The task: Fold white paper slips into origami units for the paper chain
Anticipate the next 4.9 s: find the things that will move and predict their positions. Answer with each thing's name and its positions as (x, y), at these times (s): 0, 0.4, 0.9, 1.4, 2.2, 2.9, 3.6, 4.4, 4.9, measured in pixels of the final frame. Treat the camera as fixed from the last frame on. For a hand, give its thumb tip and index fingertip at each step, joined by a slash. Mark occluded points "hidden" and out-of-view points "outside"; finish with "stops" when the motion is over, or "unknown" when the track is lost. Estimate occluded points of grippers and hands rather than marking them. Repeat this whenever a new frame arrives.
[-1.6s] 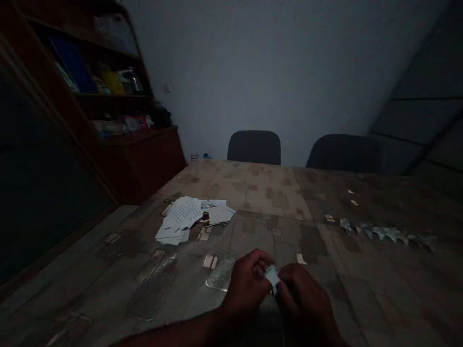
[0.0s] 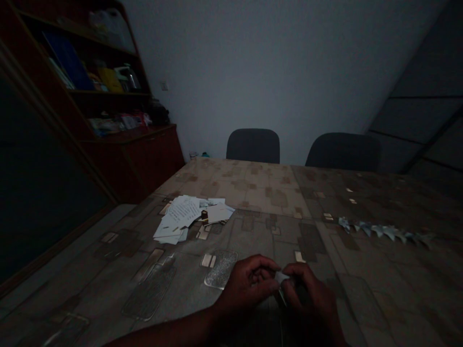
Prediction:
folded white paper slip: (281, 280) (281, 283) (280, 287) (278, 284) (276, 286) (274, 289) (276, 284) (273, 288) (273, 281)
left hand: (279, 284)/(278, 276) (277, 285)/(279, 275) (275, 274)/(279, 280) (273, 289)/(276, 277) (272, 287)/(276, 280) (275, 281)/(276, 283) (272, 272)/(267, 277) (273, 277)/(275, 281) (270, 269)/(267, 273)
right hand: (287, 280)/(283, 280) (287, 280)/(280, 279) (283, 275)/(282, 283) (286, 281)/(280, 281) (286, 282)/(277, 281) (281, 279)/(277, 284) (284, 270)/(280, 279) (277, 277)/(278, 281) (287, 270)/(282, 276)

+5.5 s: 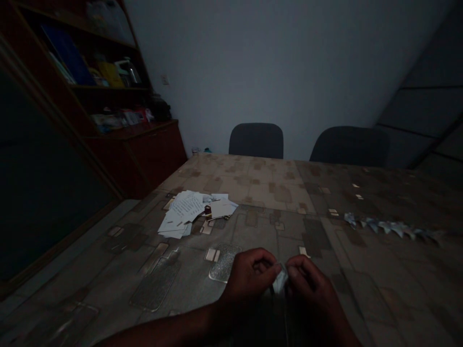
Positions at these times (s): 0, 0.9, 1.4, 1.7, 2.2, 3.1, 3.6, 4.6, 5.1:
left hand: (280, 268)/(278, 274) (280, 271)/(278, 276) (281, 270)/(278, 277) (283, 270)/(278, 278) (282, 275)/(277, 280) (282, 272)/(277, 280) (282, 272)/(280, 281) (282, 287)/(278, 282) (280, 286)/(277, 286)

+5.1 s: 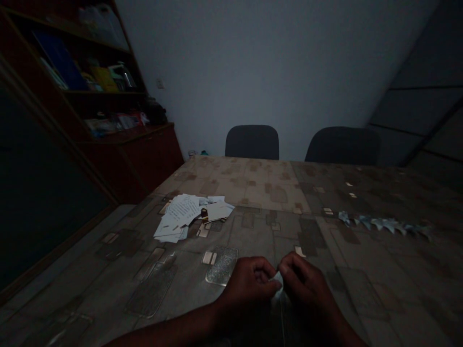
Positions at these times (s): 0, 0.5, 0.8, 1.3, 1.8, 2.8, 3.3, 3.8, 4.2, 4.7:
folded white paper slip: (278, 282) (275, 279) (274, 279) (274, 277) (278, 277) (277, 281) (275, 285) (270, 279) (271, 279) (266, 280)
left hand: (277, 286)/(274, 286) (275, 275)/(269, 271) (275, 273)/(270, 271) (281, 276)/(267, 266) (280, 281)/(274, 273) (280, 285)/(275, 286) (273, 286)/(273, 288) (266, 282)/(267, 272) (265, 280)/(259, 288) (254, 291)/(260, 288)
right hand: (282, 266)/(286, 281) (281, 272)/(284, 277) (280, 270)/(281, 280) (279, 272)/(285, 283) (280, 266)/(286, 279) (283, 262)/(292, 283) (282, 275)/(286, 289) (282, 277)/(283, 281) (280, 273)/(276, 277) (280, 276)/(277, 283)

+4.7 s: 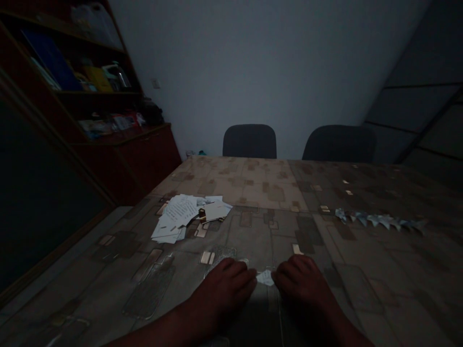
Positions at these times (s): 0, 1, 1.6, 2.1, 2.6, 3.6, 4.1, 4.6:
folded white paper slip: (265, 278) (269, 276) (269, 274) (277, 260) (275, 263) (276, 264) (276, 261) (275, 274)
right hand: (278, 274)/(275, 281) (276, 277)/(277, 284) (276, 276)/(272, 282) (282, 258)/(285, 272) (282, 264)/(278, 265) (288, 260)/(285, 255) (279, 265)/(279, 262) (282, 269)/(280, 275)

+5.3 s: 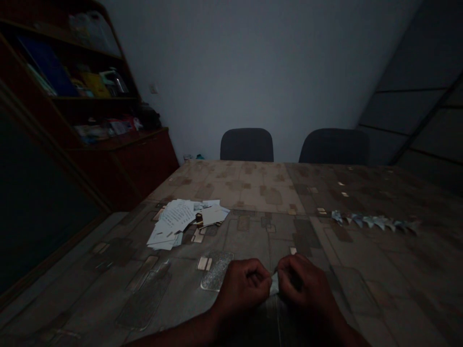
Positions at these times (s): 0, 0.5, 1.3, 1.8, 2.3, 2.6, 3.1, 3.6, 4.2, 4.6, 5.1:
folded white paper slip: (274, 282) (269, 263) (269, 263) (269, 263) (272, 267) (269, 264) (268, 263) (272, 261) stops
left hand: (269, 281)/(270, 288) (271, 266)/(264, 269) (272, 266)/(265, 273) (271, 266)/(264, 272) (271, 270)/(266, 275) (267, 262)/(261, 266) (267, 268)/(263, 261) (269, 270)/(269, 259) stops
right hand: (282, 272)/(280, 278) (272, 277)/(272, 268) (281, 275)/(276, 273) (279, 274)/(276, 268) (281, 274)/(276, 267) (277, 269)/(274, 277) (275, 272)/(273, 282) (277, 267)/(275, 279) stops

